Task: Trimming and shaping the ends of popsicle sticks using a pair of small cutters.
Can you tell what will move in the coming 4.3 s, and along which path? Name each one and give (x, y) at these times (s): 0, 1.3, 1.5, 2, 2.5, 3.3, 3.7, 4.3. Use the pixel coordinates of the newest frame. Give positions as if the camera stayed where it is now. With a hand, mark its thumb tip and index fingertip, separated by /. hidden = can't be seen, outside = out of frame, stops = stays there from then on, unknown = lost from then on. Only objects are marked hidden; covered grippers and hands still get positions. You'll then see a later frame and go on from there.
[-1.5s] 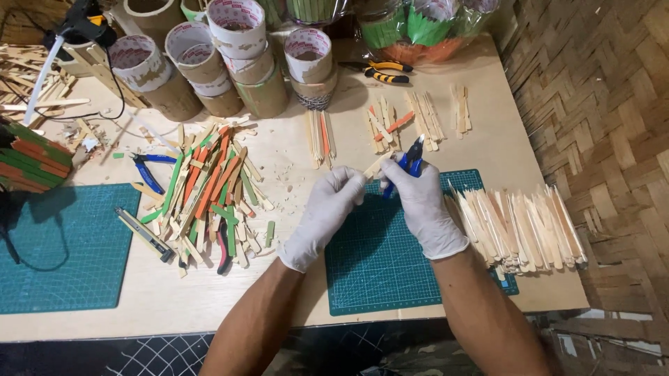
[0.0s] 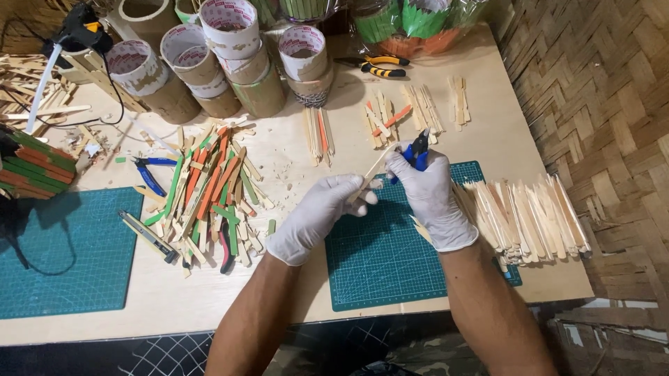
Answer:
blue-handled flush cutters: (417, 151) (379, 173) (383, 171) (382, 173) (367, 185) (391, 164) (388, 165) (410, 150)
plain wooden popsicle stick with pointed tip: (372, 173) (336, 167) (338, 166) (334, 162) (333, 167) (351, 140) (347, 143) (378, 154)
left hand: (362, 176)/(374, 183) (333, 156)/(338, 165) (338, 158)/(344, 161) (339, 160)/(344, 157) (331, 153)/(335, 155) (353, 169)/(361, 162) (350, 167)/(351, 162) (365, 180)/(371, 180)
right hand: (384, 152)/(389, 165) (351, 183)/(358, 183) (352, 181)/(361, 181) (349, 180)/(358, 181) (352, 178)/(357, 178) (353, 170)/(363, 172) (351, 174)/(363, 173) (375, 153)/(388, 156)

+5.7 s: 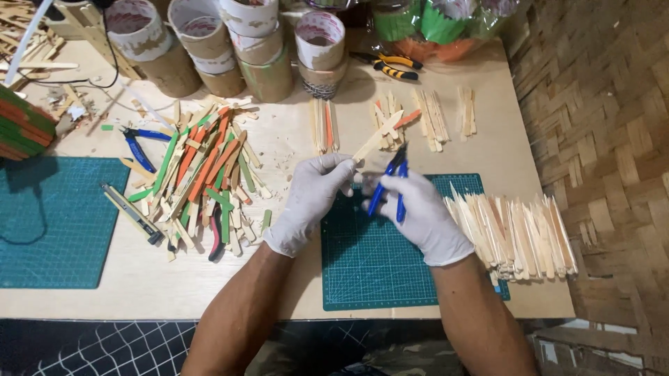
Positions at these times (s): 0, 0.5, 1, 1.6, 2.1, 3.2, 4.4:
blue-handled flush cutters: (396, 172) (377, 183) (375, 183) (376, 186) (377, 187) (386, 189) (392, 187)
plain wooden popsicle stick with pointed tip: (376, 137) (372, 134) (374, 138) (377, 147) (377, 147) (379, 156) (383, 165)
left hand: (354, 166)/(360, 166) (350, 162)/(356, 161) (351, 165)/(357, 165) (350, 170)/(356, 169) (350, 170)/(356, 168) (345, 174)/(355, 173) (352, 184)/(359, 190)
right hand: (380, 174)/(377, 162) (363, 194)/(364, 175) (360, 195)/(365, 171) (358, 192)/(368, 178) (356, 188)/(362, 183) (379, 194)/(377, 177) (383, 189)/(384, 178)

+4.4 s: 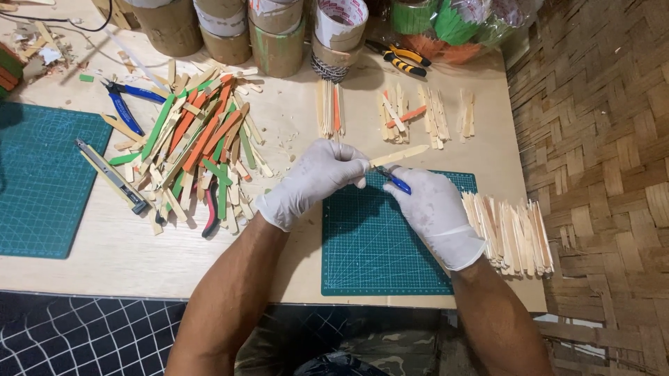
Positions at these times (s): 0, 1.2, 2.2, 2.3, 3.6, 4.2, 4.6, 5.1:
blue-handled flush cutters: (395, 181) (392, 177) (413, 151) (408, 149) (438, 145) (426, 146) stops
plain wooden popsicle stick with pointed tip: (397, 157) (397, 150) (392, 132) (392, 135) (398, 147) (383, 153) (384, 151) (379, 166)
left hand: (364, 172)/(369, 179) (365, 167)/(370, 175) (361, 154)/(366, 158) (363, 157)/(368, 162) (370, 161)/(373, 164) (373, 165)/(370, 169) (372, 172)/(368, 174) (376, 163)/(376, 175)
right hand: (387, 182)/(387, 171) (384, 181)/(394, 183) (387, 156)/(386, 152) (376, 155)/(382, 146) (408, 138)/(410, 139) (397, 141)/(398, 138) (394, 138)/(397, 140) (397, 137)/(399, 149)

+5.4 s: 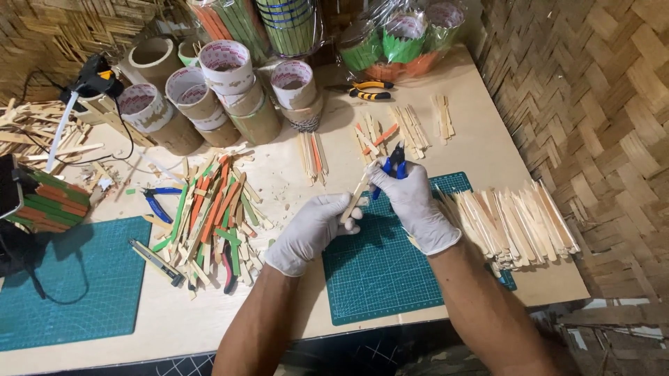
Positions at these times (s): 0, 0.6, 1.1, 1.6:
plain wooden popsicle stick with pointed tip: (358, 194) (363, 180) stops
left hand: (351, 191)/(358, 203) (364, 202)/(358, 186) (364, 200)/(359, 185) (360, 198)/(358, 187)

